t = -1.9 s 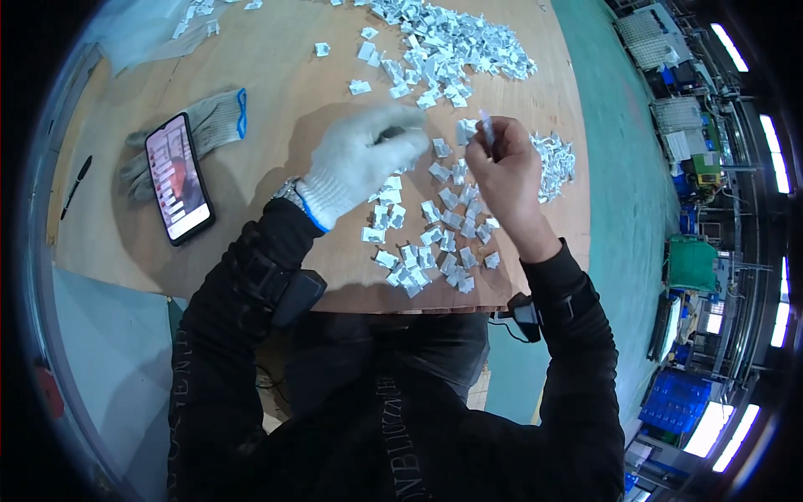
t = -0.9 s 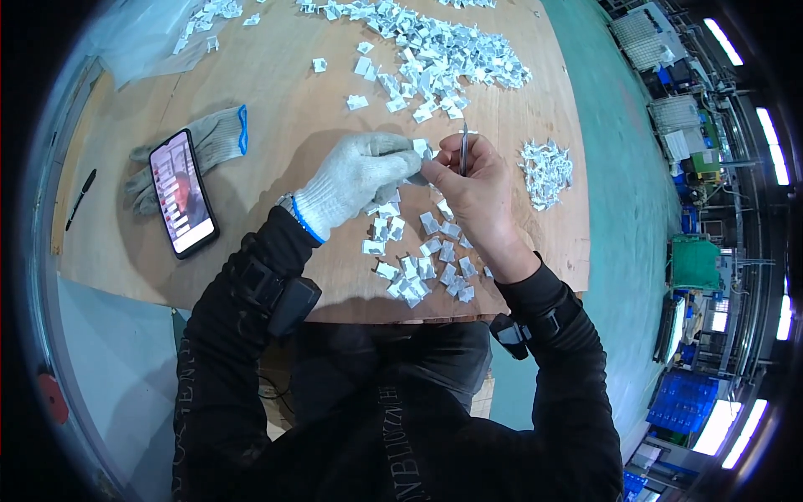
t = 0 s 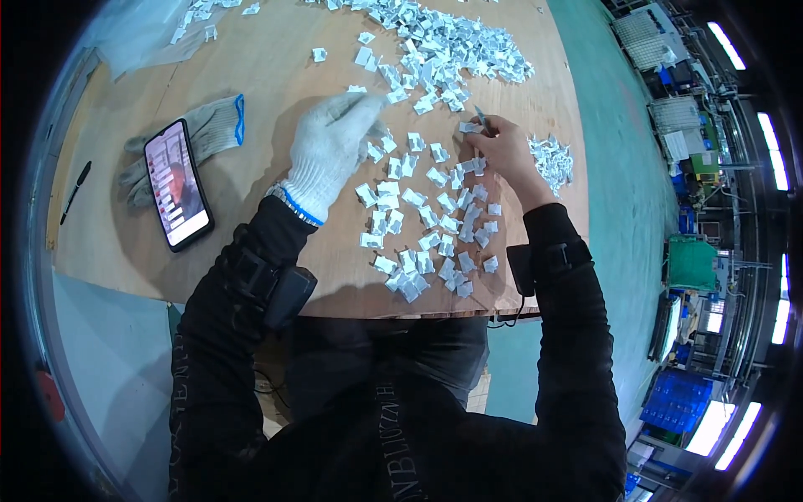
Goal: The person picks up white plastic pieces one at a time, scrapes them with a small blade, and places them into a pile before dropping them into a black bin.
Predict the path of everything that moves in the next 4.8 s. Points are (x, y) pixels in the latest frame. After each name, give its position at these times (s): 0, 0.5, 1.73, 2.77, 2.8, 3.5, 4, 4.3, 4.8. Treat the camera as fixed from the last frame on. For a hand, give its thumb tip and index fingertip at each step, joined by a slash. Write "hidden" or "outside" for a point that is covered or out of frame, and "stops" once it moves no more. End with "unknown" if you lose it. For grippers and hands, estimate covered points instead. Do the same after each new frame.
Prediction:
small metal blade: (486, 123) (486, 136) (464, 158) (473, 294) (473, 298) (516, 238) (468, 222) (474, 253) (490, 287)
batch of white plastic pieces: (427, 223) (427, 223) (425, 236) (461, 272) (463, 273) (466, 261) (437, 287) (445, 307) (458, 301)
left hand: (378, 98)/(383, 116) (363, 100)/(368, 96) (443, 169)/(448, 150) (454, 260)/(462, 237) (457, 263)/(467, 240) (447, 244)/(449, 213) (462, 232)/(461, 206) (470, 266)/(470, 241) (459, 263)/(462, 232)
right hand: (474, 135)/(478, 129) (469, 148)/(475, 142) (458, 167)/(456, 167) (462, 292)/(448, 284) (461, 295)/(447, 287) (506, 235)/(494, 224) (473, 229)/(463, 214) (470, 263)/(458, 251) (475, 293)/(459, 283)

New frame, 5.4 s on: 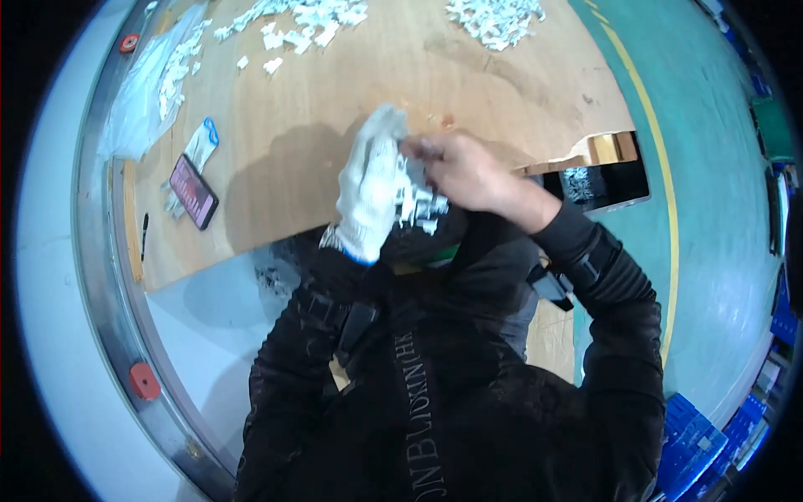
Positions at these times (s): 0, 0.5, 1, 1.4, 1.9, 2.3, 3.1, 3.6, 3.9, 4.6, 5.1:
small metal blade: (427, 151) (444, 188) (533, 150) (517, 142) (523, 147) (527, 158) (562, 163) (537, 158) (548, 160) outside outside
pile of thin white plastic scraps: (494, 18) (494, 18) (494, 18) (505, 29) (557, 61) (598, 66) hidden hidden hidden hidden hidden
large heap of white plastic pieces: (307, 18) (307, 18) (307, 18) (307, 18) (307, 18) (307, 18) (307, 18) (307, 18) (307, 18) outside (329, 9)
left hand: (384, 143)/(386, 115) (391, 177)/(399, 148) (461, 39)/(434, 0) (539, 15)/outside (505, 5)/outside (613, 77)/(601, 45) (514, 34)/(517, 21) (614, 38)/(605, 34) (468, 59)/(462, 37) (298, 5)/outside (329, 12)/outside
right hand: (433, 165)/(406, 153) (437, 194)/(413, 191) (515, 135)/(503, 126) (498, 138)/(488, 129) (499, 137)/(490, 128) (511, 139)/(507, 134) (554, 135)/(550, 134) (526, 134)/(525, 129) (539, 134)/(540, 129) outside outside

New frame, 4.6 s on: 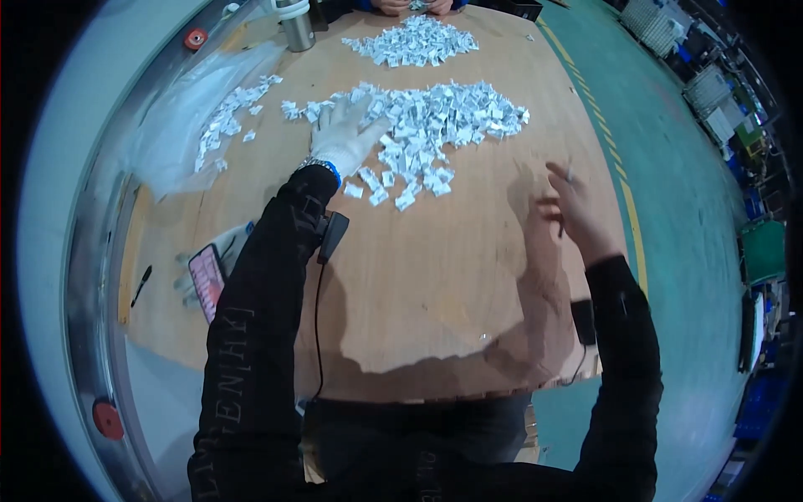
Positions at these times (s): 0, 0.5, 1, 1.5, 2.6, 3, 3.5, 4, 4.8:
small metal blade: (566, 191) (468, 133) (508, 246) (497, 276) (518, 272) (514, 297) (499, 311) (521, 292) (524, 299)
large heap of white plastic pieces: (424, 128) (423, 162) (452, 214) (456, 199) (452, 215) stops
left hand: (385, 123)/(365, 97) (415, 152)/(409, 125) (471, 221)/(463, 172) (459, 271)/(457, 218) (378, 254)/(367, 226) (443, 326)/(450, 298) (440, 314)/(448, 290) (411, 281)/(415, 266) (436, 296)/(443, 281)
right hand: (552, 177)/(546, 170) (460, 136)/(454, 124) (497, 245)/(492, 229) (493, 284)/(489, 260) (504, 287)/(503, 270) (497, 305)/(494, 299) (494, 321)/(490, 309) (505, 298)/(503, 296) (505, 299)/(509, 290)

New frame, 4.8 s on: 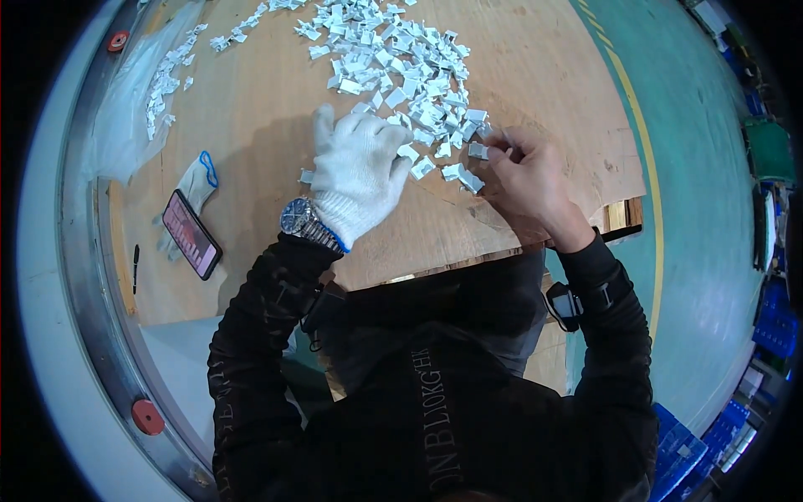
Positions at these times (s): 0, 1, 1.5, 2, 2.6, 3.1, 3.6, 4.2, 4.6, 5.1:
small metal blade: (508, 149) (508, 99) (503, 133) (477, 146) (508, 136) (573, 144) (446, 115) (228, 275) (227, 273) (259, 146)
left hand: (403, 159)/(405, 140) (336, 189)/(332, 166) (426, 158)/(424, 143) (417, 154)/(407, 147) (424, 129)/(414, 123) (374, 116)/(376, 110) (310, 123)/(315, 110) (285, 136)/(290, 129) (268, 148)/(275, 138) (311, 132)/(320, 119)
right hand: (486, 151)/(489, 142) (496, 115)/(493, 106) (490, 137)/(490, 122) (466, 152)/(460, 131) (495, 134)/(494, 120) (544, 148)/(545, 142) (431, 134)/(431, 120) (227, 250)/(218, 258) (230, 256)/(223, 259) (266, 151)/(248, 160)

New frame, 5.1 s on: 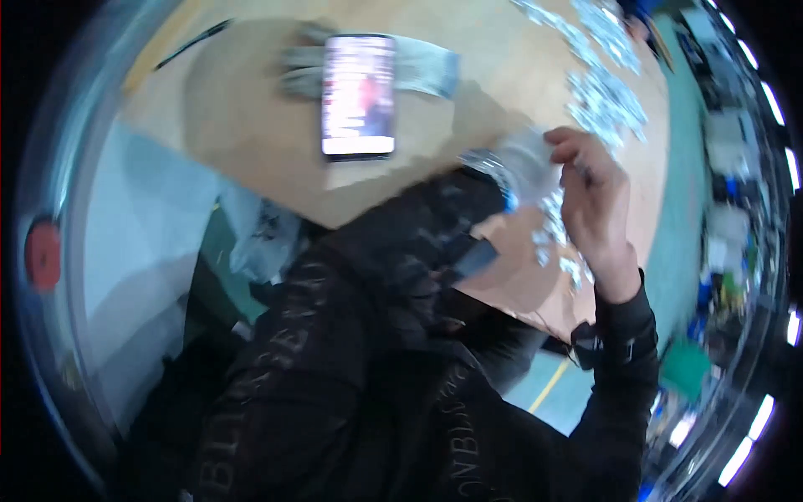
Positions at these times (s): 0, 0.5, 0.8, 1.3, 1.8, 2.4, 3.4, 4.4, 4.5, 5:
small metal blade: (582, 169) (613, 263) (591, 210) (640, 246) (599, 213) (595, 199) (601, 210) (594, 204) (594, 201) (607, 215)
left hand: (536, 155)/(543, 151) (565, 163)/(566, 152) (554, 155)/(560, 144) (563, 157)/(564, 150) (561, 163)/(564, 157) (558, 162)/(562, 156) (558, 164)/(560, 157) stops
right hand: (572, 171)/(560, 157) (593, 261)/(594, 254) (582, 215)/(585, 214) (620, 242)/(621, 244) (591, 214)/(595, 204) (583, 206)/(593, 202) (592, 213)/(598, 206) (586, 207)/(587, 203) (583, 205)/(585, 201) (600, 210)/(605, 206)

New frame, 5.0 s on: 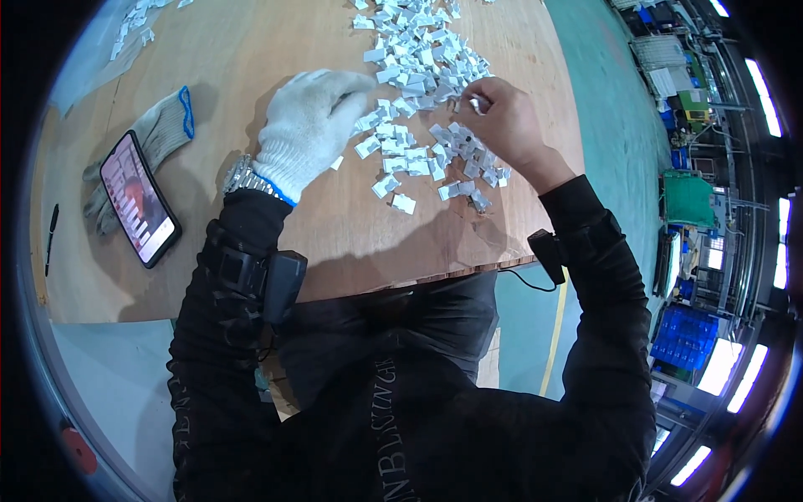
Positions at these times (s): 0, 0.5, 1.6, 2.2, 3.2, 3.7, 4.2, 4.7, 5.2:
small metal blade: (477, 103) (557, 138) (509, 121) (522, 112) (509, 98) (504, 94) (509, 80) (500, 75) (491, 89)
right hand: (463, 102)/(468, 94) (538, 146)/(542, 144) (506, 134)/(509, 126) (510, 127)/(516, 121) (500, 115)/(501, 113) (494, 107)/(499, 101) (491, 96)/(493, 91) (498, 85)/(500, 81) (481, 95)/(482, 88)

